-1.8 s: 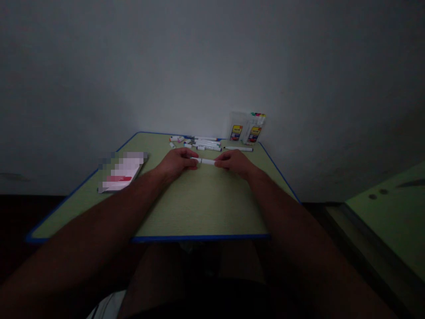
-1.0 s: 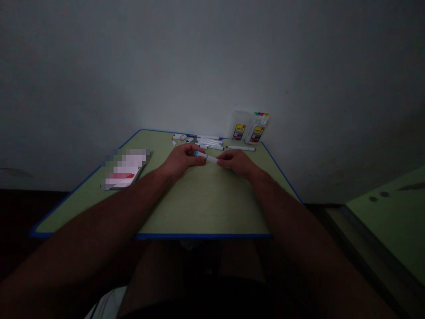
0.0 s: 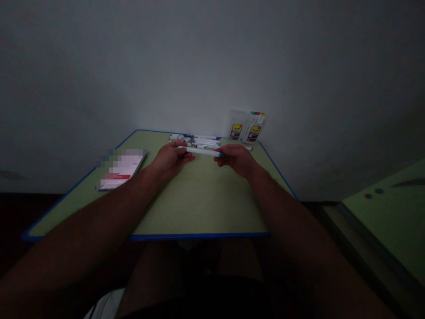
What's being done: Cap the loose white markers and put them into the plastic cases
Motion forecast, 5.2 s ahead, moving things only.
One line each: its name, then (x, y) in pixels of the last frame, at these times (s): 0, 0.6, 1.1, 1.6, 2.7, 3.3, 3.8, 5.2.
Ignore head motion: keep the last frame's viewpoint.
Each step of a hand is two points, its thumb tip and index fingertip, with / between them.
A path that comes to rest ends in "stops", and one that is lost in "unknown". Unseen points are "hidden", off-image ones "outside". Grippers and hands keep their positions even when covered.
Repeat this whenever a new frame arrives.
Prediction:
white marker with light blue ends: (201, 152) (204, 149) (205, 150) (202, 150) (204, 150) (204, 151) (205, 152) (186, 144)
left hand: (187, 151)/(186, 144) (195, 148)/(191, 146) (197, 150)/(195, 146) (193, 150)/(191, 151) (197, 151)/(194, 148) (194, 152)/(194, 149) (195, 153)/(195, 150) (198, 149)/(195, 146)
right hand: (218, 148)/(215, 152) (224, 149)/(223, 150) (222, 150)/(222, 151) (216, 153)/(219, 147) (221, 156)/(219, 153) stops

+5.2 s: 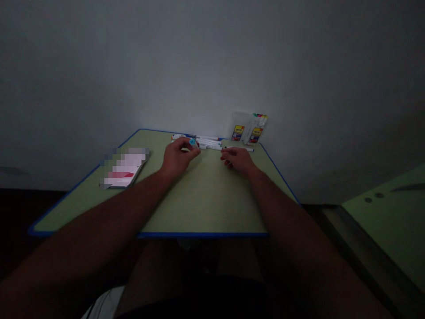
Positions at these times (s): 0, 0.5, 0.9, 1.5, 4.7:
white marker with light blue ends: (189, 144) (198, 152) (204, 158) (211, 152) (251, 128)
left hand: (201, 150)/(197, 146) (201, 156)/(200, 150) (203, 161)/(205, 157) (199, 159)/(200, 156) (205, 165)/(204, 160)
right hand: (222, 155)/(220, 153) (217, 157)/(216, 154) (212, 160)/(213, 156) (227, 149)/(228, 147) (262, 111)/(262, 111)

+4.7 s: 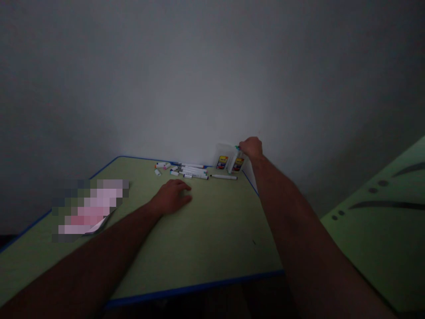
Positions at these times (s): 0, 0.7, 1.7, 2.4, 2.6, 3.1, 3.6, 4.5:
white marker with purple ends: (200, 176) (200, 176) (201, 180) (204, 182) (203, 183) (210, 183) stops
white cap with purple end: (187, 175) (187, 175) (187, 175) (187, 175) (187, 175) (187, 175) (187, 175) (184, 184)
left hand: (191, 197)/(190, 190) (188, 196)/(187, 190) (186, 194)/(184, 190) (183, 191)/(181, 189) (183, 192)/(180, 187) (183, 190)/(179, 188) (184, 184)/(186, 171) (183, 184)/(182, 183)
right hand: (243, 145)/(243, 144) (221, 176)/(218, 174) (205, 183)/(201, 177) (210, 186)/(208, 181) (209, 185)/(208, 183) (210, 183)/(209, 185) stops

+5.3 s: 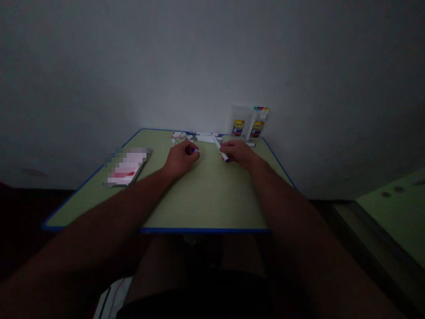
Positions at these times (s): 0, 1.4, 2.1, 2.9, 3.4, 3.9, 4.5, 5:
white marker with purple ends: (220, 148) (219, 150) (214, 150) (211, 152) (210, 153) (208, 154) stops
left hand: (197, 152)/(197, 150) (193, 148)/(192, 145) (190, 150)/(189, 144) (193, 152)/(192, 146) (195, 154)/(195, 148) (197, 156)/(197, 150) (200, 158)/(199, 152) (201, 158)/(200, 152)
right hand: (218, 150)/(220, 148) (218, 153)/(219, 150) (220, 152)/(220, 150) (219, 155)/(217, 153) stops

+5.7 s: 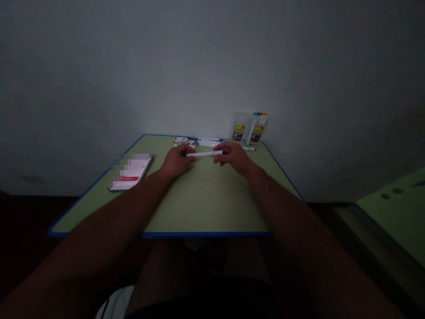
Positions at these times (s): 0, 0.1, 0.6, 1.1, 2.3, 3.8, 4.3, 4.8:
right hand: (212, 159)/(215, 151) (212, 159)/(214, 151) (213, 158)/(214, 151) (219, 154)/(220, 152) (224, 156)/(223, 154) (223, 154)/(226, 154) (223, 152)/(224, 152) (219, 155)/(219, 148)

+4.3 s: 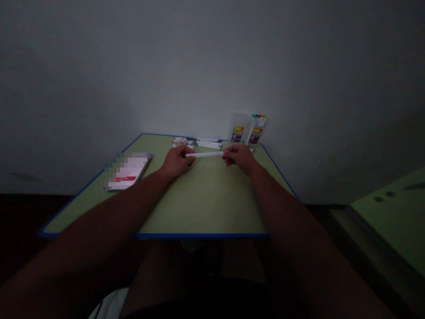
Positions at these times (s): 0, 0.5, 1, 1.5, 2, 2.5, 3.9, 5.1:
white marker with purple ends: (205, 154) (203, 153) (203, 154) (206, 154) (206, 156) (199, 154) (205, 153) (213, 150)
left hand: (196, 158)/(194, 155) (193, 159)/(193, 155) (193, 159)/(193, 156) (198, 157)/(195, 153) (205, 161)/(204, 153) (200, 156)/(200, 152) stops
right hand: (222, 153)/(223, 153) (218, 156)/(218, 148) (215, 158)/(215, 149) (221, 157)/(220, 155) (217, 158)/(215, 156) (216, 156)/(215, 155) (219, 152)/(220, 148) (230, 144)/(232, 144)

